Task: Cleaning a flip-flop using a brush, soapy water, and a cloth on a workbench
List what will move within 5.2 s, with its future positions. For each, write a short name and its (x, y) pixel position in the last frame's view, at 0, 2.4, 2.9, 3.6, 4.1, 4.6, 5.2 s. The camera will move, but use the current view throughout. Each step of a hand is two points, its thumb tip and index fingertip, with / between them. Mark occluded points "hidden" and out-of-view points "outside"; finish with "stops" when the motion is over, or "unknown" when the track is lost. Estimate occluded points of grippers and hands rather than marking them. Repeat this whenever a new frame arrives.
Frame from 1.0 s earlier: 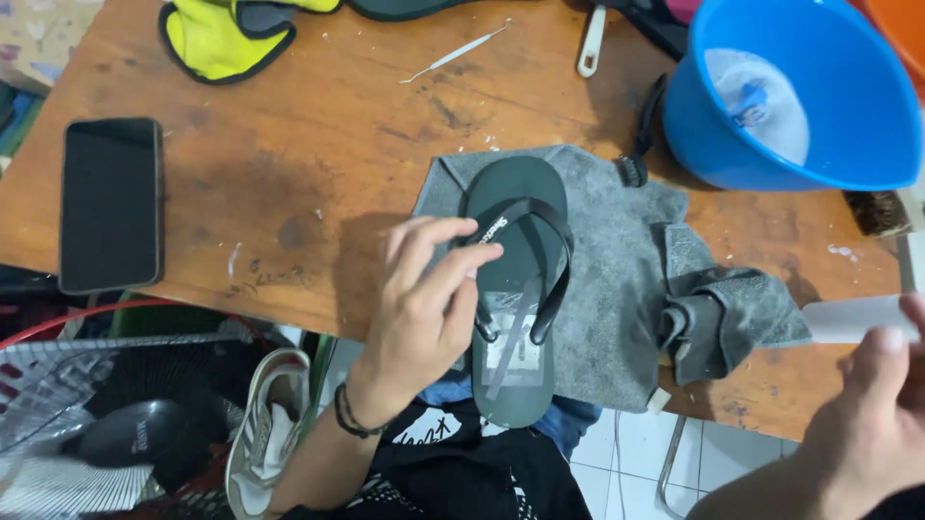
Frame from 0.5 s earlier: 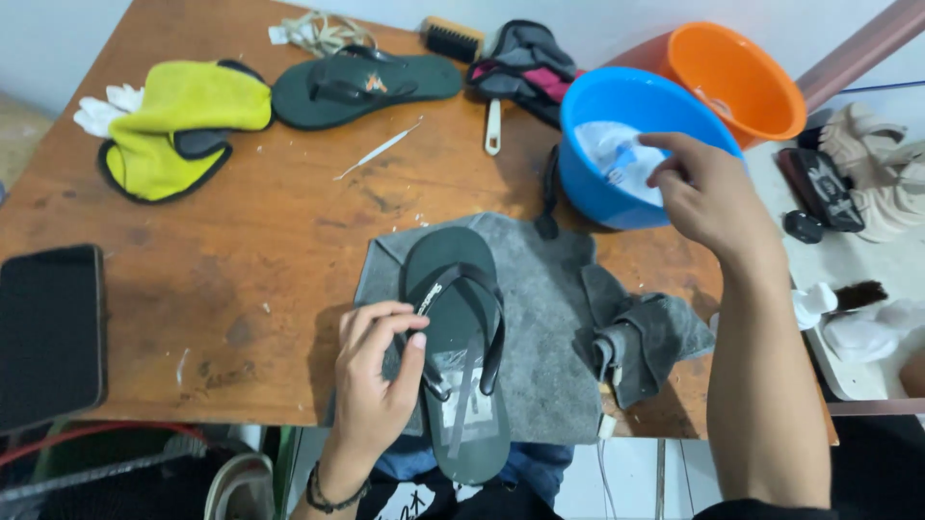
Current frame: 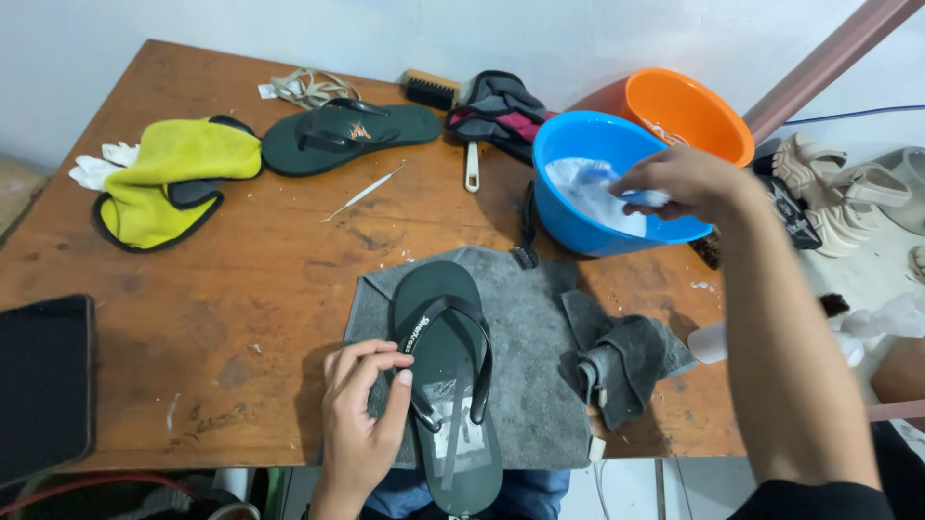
dark green flip-flop with white lettering: (448, 384) (448, 373) (437, 381) (426, 393) (433, 377) (448, 373) (432, 378)
blue long-handled brush: (636, 195) hidden hidden hidden (583, 343) (561, 356) (562, 355)
white foam pump bottle: (715, 342) (715, 342) (715, 342) (715, 342) (715, 342) (715, 342) (743, 335)
left hand: (404, 373)/(412, 365) (411, 370)/(414, 365) (408, 370)/(411, 367) (394, 378)/(404, 372) (450, 367)/(461, 370) (444, 376)/(474, 357) (413, 375)/(441, 374)

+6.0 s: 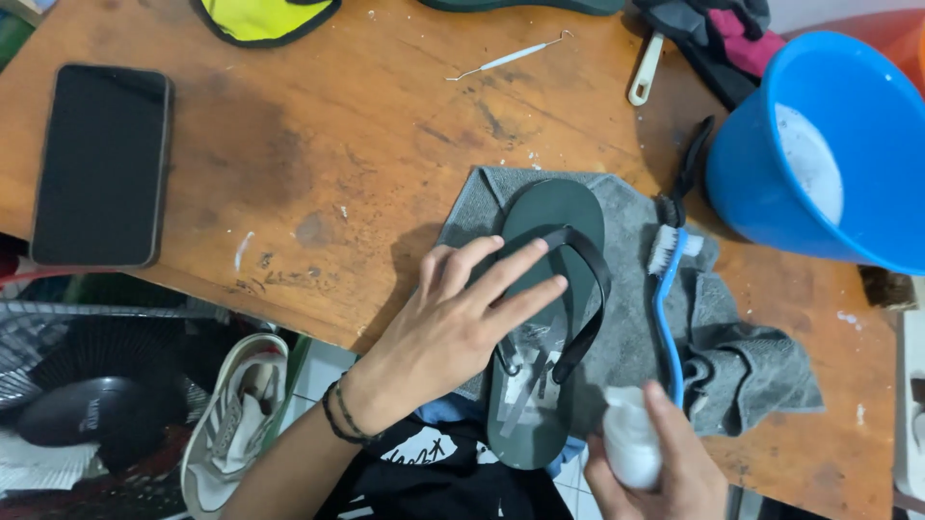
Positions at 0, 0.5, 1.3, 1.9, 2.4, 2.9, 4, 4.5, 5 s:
dark green flip-flop with white lettering: (543, 321) (534, 317) (535, 318) (547, 324) (553, 340) (555, 334) (535, 326) (539, 325) (638, 291)
blue long-handled brush: (669, 339) (669, 339) (669, 339) (669, 339) (669, 339) (669, 339) (716, 375) (715, 430) (768, 451)
white foam pump bottle: (632, 438) (620, 359) (621, 364) (782, 400) (916, 430) (891, 405) stops
left hand: (478, 297)/(557, 282) (485, 287)/(525, 259) (482, 288)/(518, 261) (487, 288)/(526, 260) (592, 281)/(629, 290) (544, 279)/(601, 274) (537, 273)/(570, 268) (565, 266)/(591, 274) (649, 230)/(629, 237)
right hand: (593, 441)/(649, 383) (608, 384)/(608, 314) (611, 395)/(617, 319) unknown

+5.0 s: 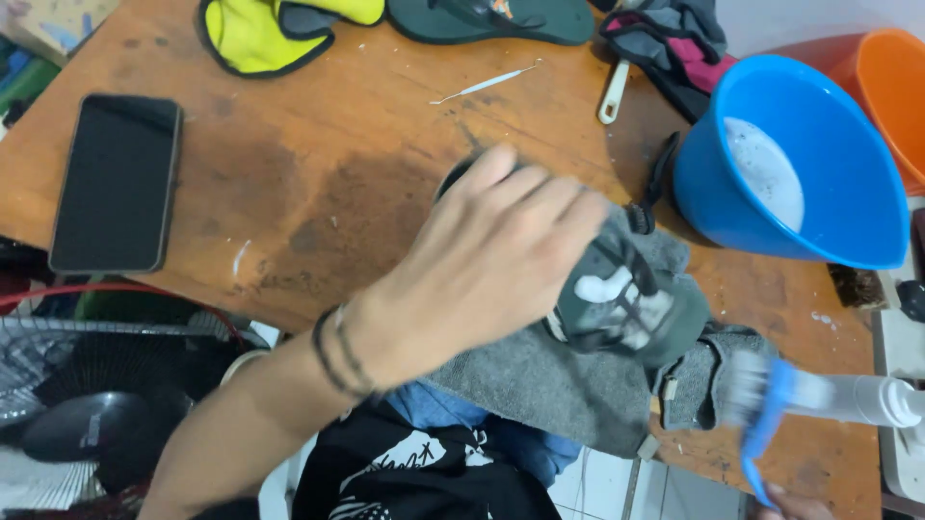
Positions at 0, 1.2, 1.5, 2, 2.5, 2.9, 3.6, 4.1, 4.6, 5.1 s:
dark green flip-flop with white lettering: (585, 274) (528, 319) (536, 317) (528, 314) (519, 317) stops
blue long-handled brush: (752, 455) (638, 371) (634, 370) (654, 367) (634, 356) (597, 365) (604, 359) (643, 351) (599, 365) (619, 374)
left hand: (591, 219)/(577, 228) (509, 311)/(499, 280) (496, 336)/(487, 277) (484, 343)/(471, 262) (454, 330)/(464, 272) (461, 330)/(464, 275) (489, 373)/(499, 322) (483, 369)/(449, 332) (479, 369)/(443, 331) (487, 381)/(453, 325)
right hand: (737, 501)/(733, 504) (659, 410)/(651, 381) (652, 407)/(645, 377) (670, 392)/(663, 371) (625, 364)/(626, 359) (603, 376)/(574, 358) (606, 368)/(585, 356) (624, 349)/(619, 338) (586, 378)/(572, 360) (604, 384)/(588, 371)

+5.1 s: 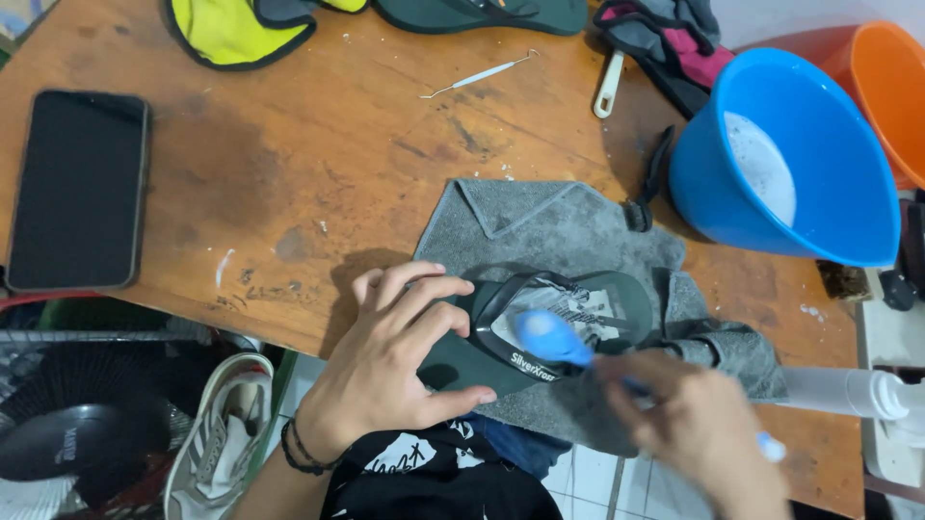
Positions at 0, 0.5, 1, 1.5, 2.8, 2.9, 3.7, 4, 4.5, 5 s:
blue long-handled brush: (622, 376) (666, 377) (685, 341) (682, 335) (686, 345) (700, 325) (742, 323) (792, 360) (648, 442) (631, 426)
left hand: (494, 396)/(456, 337) (536, 397)/(549, 276) (534, 382)/(551, 351) (539, 380)/(554, 356) (549, 383)/(555, 356) (546, 381)/(557, 356) (525, 365)/(548, 345) (548, 358)/(545, 376) (481, 395)/(517, 352) (485, 375)/(502, 363)
right hand: (608, 388)/(591, 375) (659, 386)/(652, 371) (674, 345)/(665, 326) (634, 326)/(667, 348) (649, 349)/(663, 342) (660, 333)/(675, 332) (712, 335)/(720, 309) (754, 362)/(759, 343) (644, 453)/(636, 432) (615, 435)/(610, 419)

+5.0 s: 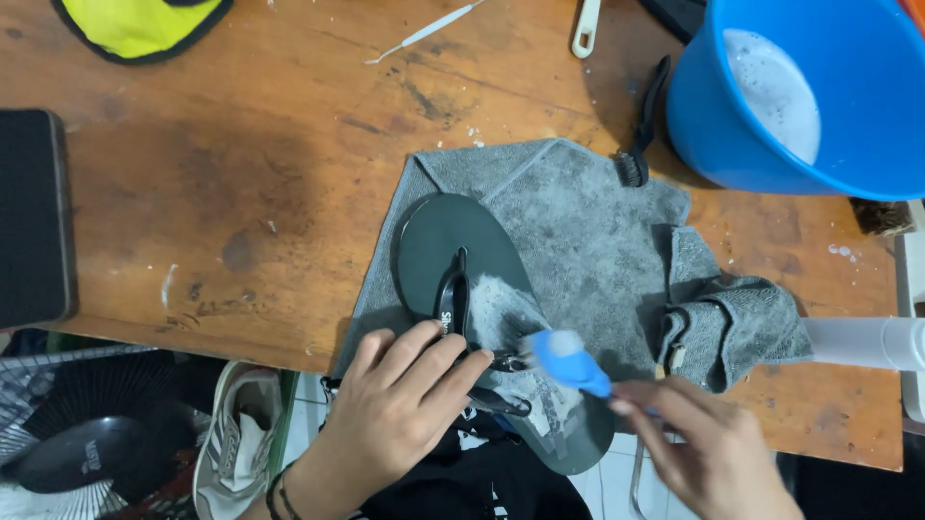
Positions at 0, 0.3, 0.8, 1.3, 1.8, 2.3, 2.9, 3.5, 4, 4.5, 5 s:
blue long-handled brush: (636, 406) (615, 380) (624, 383) (632, 390) (635, 388) (630, 383) (652, 401) (642, 383) (644, 384) (638, 393) (642, 399)
left hand: (465, 373)/(483, 357) (468, 385)/(481, 356) stops
right hand: (620, 417)/(614, 400) (604, 391)/(598, 367) (610, 387)/(603, 369) (618, 404)/(613, 378) (627, 401)/(618, 376) (621, 397)/(612, 372) (647, 414)/(631, 387) (637, 393)/(621, 371) (640, 398)/(624, 378) (635, 407)/(616, 377) (634, 415)/(621, 383)

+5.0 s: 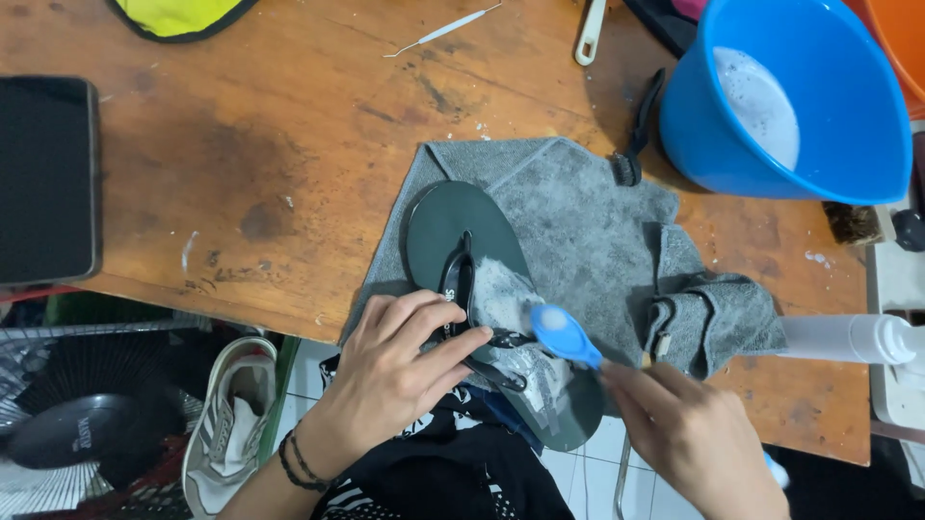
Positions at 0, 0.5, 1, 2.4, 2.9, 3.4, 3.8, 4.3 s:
blue long-handled brush: (627, 381) (623, 371) (614, 359) (631, 376) (626, 375) (629, 376) (638, 386) (630, 384)
right hand: (619, 396)/(608, 366) (619, 386)/(605, 360) (608, 373)/(598, 348) (631, 392)/(617, 367) (627, 393)/(610, 368) (629, 391)/(611, 369) (634, 400)/(618, 382) (633, 403)/(613, 379)

